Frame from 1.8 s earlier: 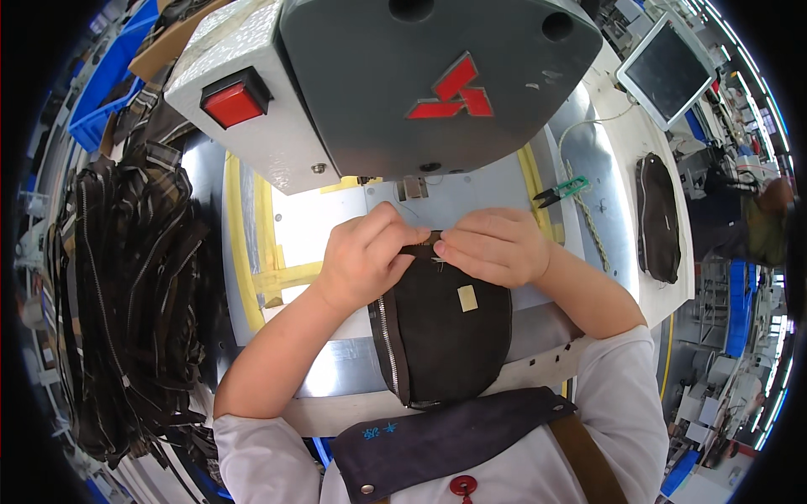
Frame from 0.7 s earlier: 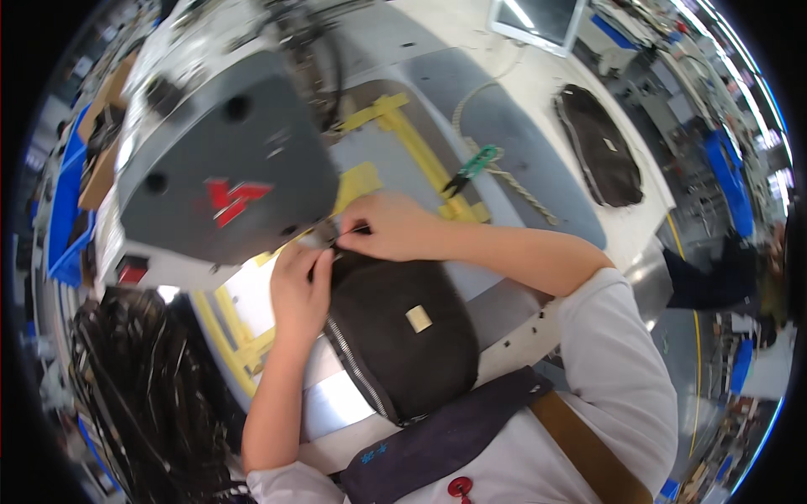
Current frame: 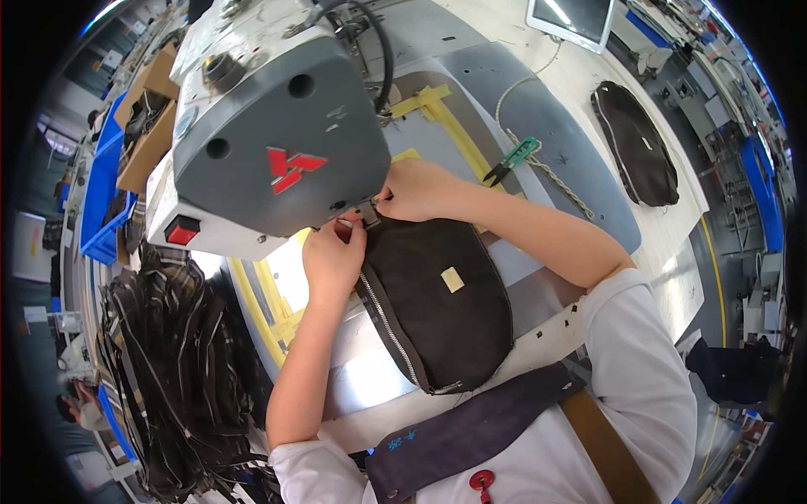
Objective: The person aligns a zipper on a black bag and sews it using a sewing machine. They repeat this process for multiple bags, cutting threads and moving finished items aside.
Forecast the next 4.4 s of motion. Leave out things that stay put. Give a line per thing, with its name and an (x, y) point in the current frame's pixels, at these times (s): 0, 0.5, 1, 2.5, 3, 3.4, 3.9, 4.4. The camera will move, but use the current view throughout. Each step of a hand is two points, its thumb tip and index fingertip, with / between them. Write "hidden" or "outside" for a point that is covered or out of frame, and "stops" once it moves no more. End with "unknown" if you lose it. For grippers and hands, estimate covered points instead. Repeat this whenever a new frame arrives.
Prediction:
black zippered bag: (435, 300) (421, 299) (398, 297) (426, 302) stops
left hand: (357, 225)/(352, 223) (345, 212)/(335, 224) (338, 209)/(336, 207) (351, 243)/(366, 222) (351, 246)/(368, 223) (377, 242)/(376, 217) (390, 245)/(379, 212) (385, 253)/(375, 219)
right hand: (388, 207)/(393, 205) (374, 209)/(382, 204) (371, 207)/(375, 197) (383, 203)/(390, 201) (383, 203)/(390, 197) (380, 196)/(387, 187) (383, 196)/(386, 188) (407, 220)/(396, 208)

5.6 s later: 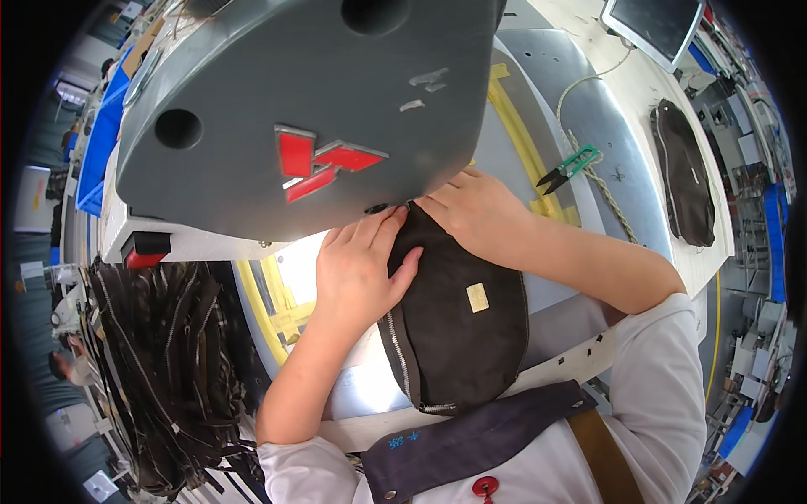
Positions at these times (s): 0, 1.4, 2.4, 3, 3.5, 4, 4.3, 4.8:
black zippered bag: (454, 310) (452, 301) (455, 310) (453, 306) (450, 298) (461, 297) (461, 352) (455, 355)
left hand: (408, 251)/(400, 214) (403, 241)/(392, 202) (409, 259)/(408, 220) (408, 252)/(406, 213) (408, 244)/(403, 206) (422, 247)/(419, 210) (420, 303)/(414, 282) (421, 322)/(422, 299)
right hand: (439, 217)/(428, 197) (440, 200)/(424, 179) (441, 211)/(425, 191) (441, 206)/(426, 186) (441, 199)/(428, 183) (452, 201)/(434, 186) (464, 296)/(445, 303) (590, 184)/(580, 167)

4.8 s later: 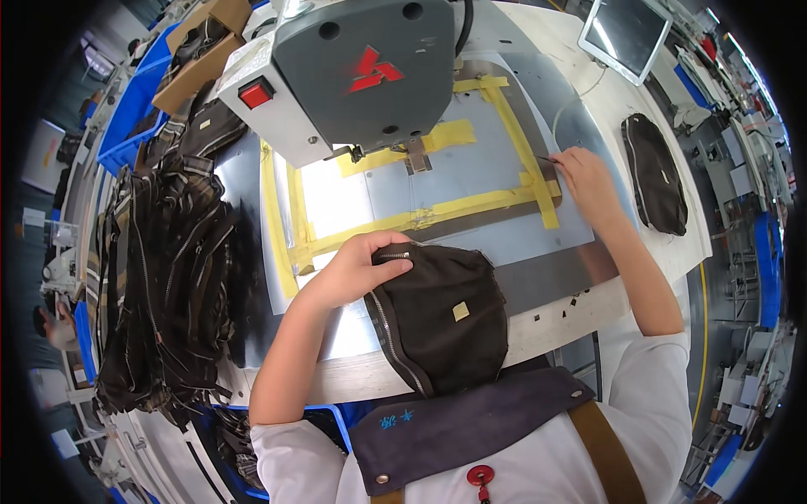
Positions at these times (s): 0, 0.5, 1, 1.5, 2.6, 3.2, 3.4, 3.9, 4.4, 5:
black zippered bag: (439, 315) (442, 316) (443, 318) (457, 326) (652, 164) stops
black zippered bag: hidden hidden hidden hidden hidden (114, 256) (134, 241) (65, 260) (246, 228) (437, 232)
green thread snips: (555, 160) (434, 200) (474, 198) (494, 194) (494, 194) (564, 164) (553, 161) (563, 163) stops
left hand: (411, 267)/(413, 251) (409, 268)/(414, 256) (415, 270)/(414, 258) (429, 280)/(424, 288) outside (74, 279)/(64, 265) (100, 276)/(98, 276) (53, 267)/(51, 263) (148, 277)/(150, 267) (392, 208)/(377, 182)
right hand: (561, 172)/(553, 158) (438, 212)/(445, 196) (471, 217)/(473, 197) (491, 281)/(483, 264) (539, 181)/(524, 160) (573, 169)/(569, 153) (556, 176)/(550, 158) outside (612, 489)/(617, 499) (490, 187)/(490, 180)

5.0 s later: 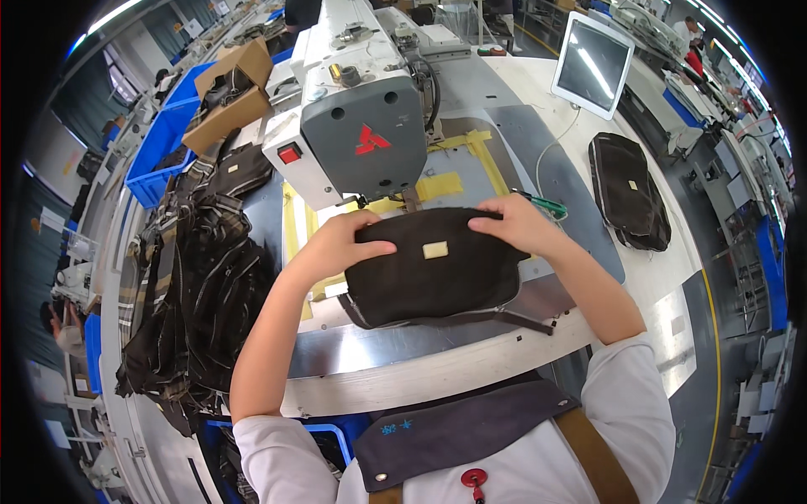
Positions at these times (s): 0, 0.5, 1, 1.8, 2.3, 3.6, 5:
black zippered bag: (432, 268) (494, 247) (451, 307) (458, 314) (432, 303) (413, 332) (417, 327)
left hand: (392, 245)/(381, 225) (465, 318)/(466, 280) (436, 307)/(434, 288) (405, 259)/(403, 250) (394, 239)/(388, 236) (401, 254)/(399, 248) (407, 250)/(403, 243)
right hand: (473, 227)/(475, 222) (574, 264)/(573, 244) (471, 345)/(455, 321) (432, 258)/(437, 256) (433, 230)/(431, 227) (415, 249)/(420, 246) (422, 248)/(422, 244)

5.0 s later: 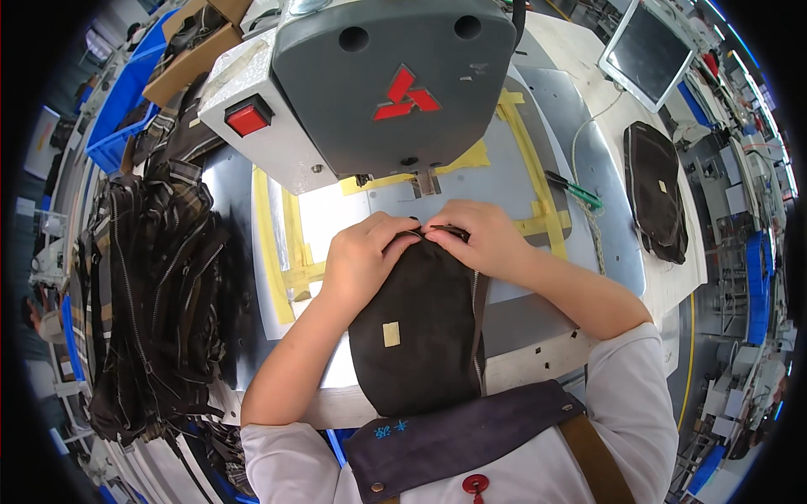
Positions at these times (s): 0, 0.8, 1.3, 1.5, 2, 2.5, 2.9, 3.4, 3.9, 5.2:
right hand: (433, 238)/(432, 230) (434, 233)/(438, 233) (438, 220)/(437, 213) (439, 230)/(433, 223) (426, 230)/(428, 231) (433, 232)/(433, 230) (431, 233)/(430, 230) (431, 229)/(431, 226) (428, 239)/(435, 232) (430, 242)/(431, 230)

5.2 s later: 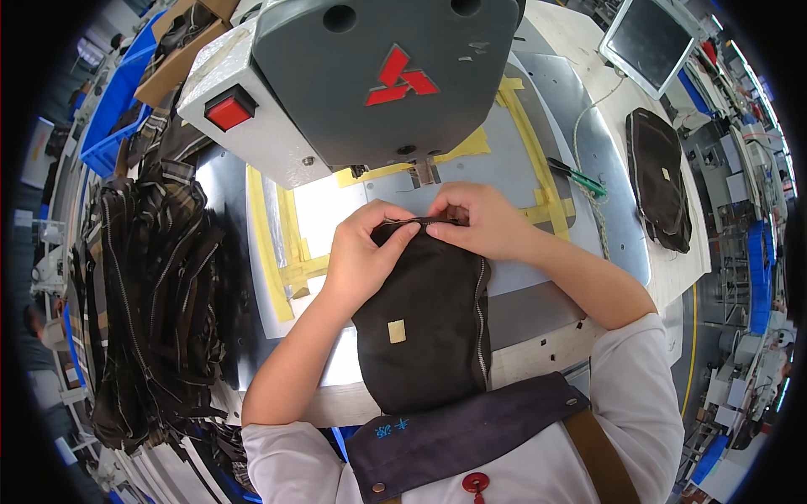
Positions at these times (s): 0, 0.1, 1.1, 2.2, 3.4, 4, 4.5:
black zippered bag: (422, 321) (423, 322) (442, 291) (436, 284) stops
left hand: (412, 229)/(406, 222) (412, 229)/(406, 221) (412, 194)/(402, 189) (410, 176)/(399, 160) (414, 220)/(415, 188) (412, 219)/(412, 189) (410, 224)/(415, 189)
right hand: (431, 233)/(431, 220) (430, 234)/(431, 220) (439, 181)/(446, 175) (444, 190)/(427, 182) (442, 176)/(443, 170) (442, 171)/(435, 169) (442, 173)/(433, 172)

